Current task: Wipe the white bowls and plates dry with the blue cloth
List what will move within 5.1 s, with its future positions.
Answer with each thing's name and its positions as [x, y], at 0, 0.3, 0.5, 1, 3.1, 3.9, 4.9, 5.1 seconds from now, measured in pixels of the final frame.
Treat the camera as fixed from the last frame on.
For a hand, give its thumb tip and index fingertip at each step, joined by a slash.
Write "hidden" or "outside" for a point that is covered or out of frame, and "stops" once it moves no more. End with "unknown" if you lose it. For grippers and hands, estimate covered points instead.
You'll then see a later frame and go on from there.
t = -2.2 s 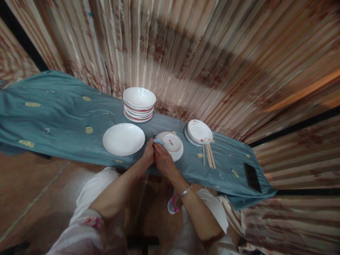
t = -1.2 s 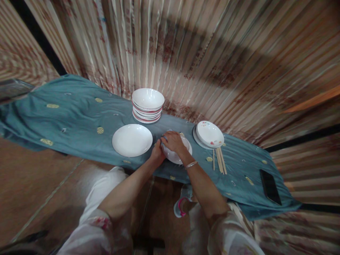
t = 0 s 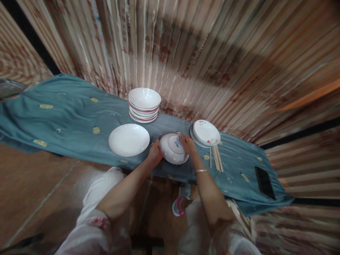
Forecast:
blue cloth: [179, 142] [181, 144] [183, 147] [184, 153] [175, 141] [176, 150] [165, 148] [164, 148]
right hand: [181, 137]/[179, 135] [185, 142]/[184, 139] [186, 146]/[186, 141] [181, 156]/[187, 149] [172, 144]/[175, 136] [176, 152]/[177, 144] [167, 149]/[166, 141] [166, 147]/[166, 138]

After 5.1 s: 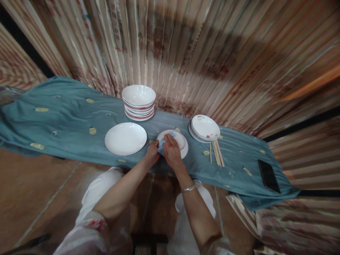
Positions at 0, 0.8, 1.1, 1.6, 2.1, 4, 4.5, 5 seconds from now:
blue cloth: [161, 146] [169, 137] [177, 141] [183, 155] [182, 156] [214, 144] [208, 143] [204, 145]
white plate with flower pattern: [173, 145] [174, 145] [173, 146] [174, 146] [181, 138] [212, 127] [210, 126] [208, 124]
left hand: [159, 140]/[159, 141] [161, 142]/[165, 142] [160, 142]/[164, 141] [170, 146]/[168, 143] [180, 147]/[178, 142] [198, 129]/[196, 119] [197, 128]/[196, 119] [196, 129]/[189, 119]
right hand: [164, 144]/[163, 136] [171, 135]/[172, 131] [180, 140]/[180, 135] [188, 153]/[185, 151] [186, 150]/[180, 150] [222, 138]/[216, 143] [219, 136]/[217, 135] [212, 137]/[216, 134]

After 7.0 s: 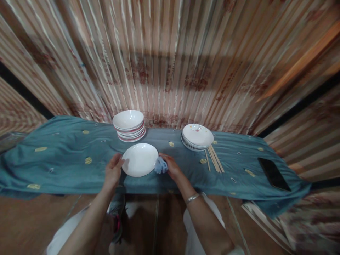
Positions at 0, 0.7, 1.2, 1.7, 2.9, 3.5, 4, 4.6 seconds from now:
blue cloth: [161, 166] [186, 159] [173, 168] [174, 160] [157, 167] [175, 173] [179, 159] [165, 155]
plain white plate: [140, 159] [169, 162] stops
left hand: [125, 157]/[121, 154] [155, 163]/[154, 157] [155, 162]/[153, 156] [158, 163]/[157, 156] [154, 161]/[156, 158] [157, 162]/[156, 156] stops
right hand: [161, 156]/[157, 156] [186, 153]/[185, 149] [172, 164]/[172, 157] [176, 155]/[174, 154] [158, 169]/[154, 170] [176, 174]/[173, 174] [180, 162]/[177, 163] [164, 162]/[159, 158]

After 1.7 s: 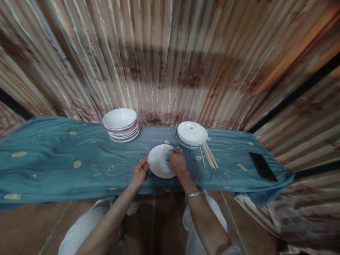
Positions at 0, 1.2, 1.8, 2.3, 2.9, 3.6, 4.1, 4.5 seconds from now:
blue cloth: [169, 159] [152, 167] [171, 172] [174, 157] [160, 154] [160, 172] [171, 173] [181, 156]
right hand: [171, 154]/[169, 153] [154, 169]/[149, 171] [171, 173]/[168, 173] [175, 161]/[172, 161] [160, 162]/[154, 158] [160, 175]/[156, 177] [172, 175]/[170, 175] [179, 163]/[177, 165]

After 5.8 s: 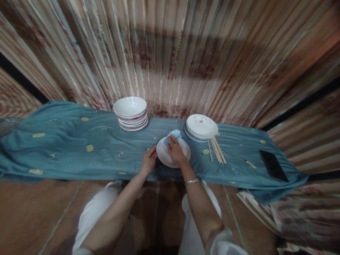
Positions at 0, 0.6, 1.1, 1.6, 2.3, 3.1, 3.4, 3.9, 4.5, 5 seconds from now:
blue cloth: [172, 137] [161, 144] [161, 155] [179, 161] [186, 148] [179, 140] [178, 138] [164, 137] [157, 155] [177, 160]
left hand: [159, 153]/[160, 146] [157, 150]/[159, 148] [157, 150]/[158, 147] [160, 150]/[158, 146] [160, 150]/[159, 145] [160, 151]/[159, 145] [160, 151]/[159, 145] [159, 152]/[159, 145] [153, 146]/[155, 146] [160, 148]/[158, 145]
right hand: [168, 145]/[166, 137] [159, 153]/[153, 146] [162, 164]/[154, 159] [182, 170]/[173, 167] [191, 156]/[185, 153] [182, 146]/[178, 140] [179, 147]/[175, 138] [163, 150]/[159, 140] [161, 163]/[154, 160] [182, 164]/[177, 167]

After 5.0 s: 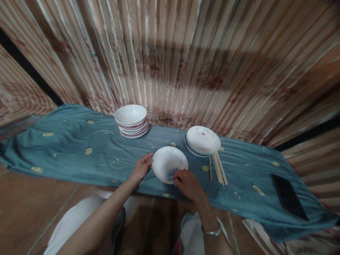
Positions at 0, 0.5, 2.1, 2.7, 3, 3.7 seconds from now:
blue cloth: [173, 174] [181, 156] [159, 161] [168, 173] [174, 172] [179, 156]
right hand: [177, 179]/[172, 182] [181, 163]/[178, 163] [161, 169]/[154, 164] [176, 179]/[167, 180] [181, 175]/[175, 178] [179, 167]/[174, 161]

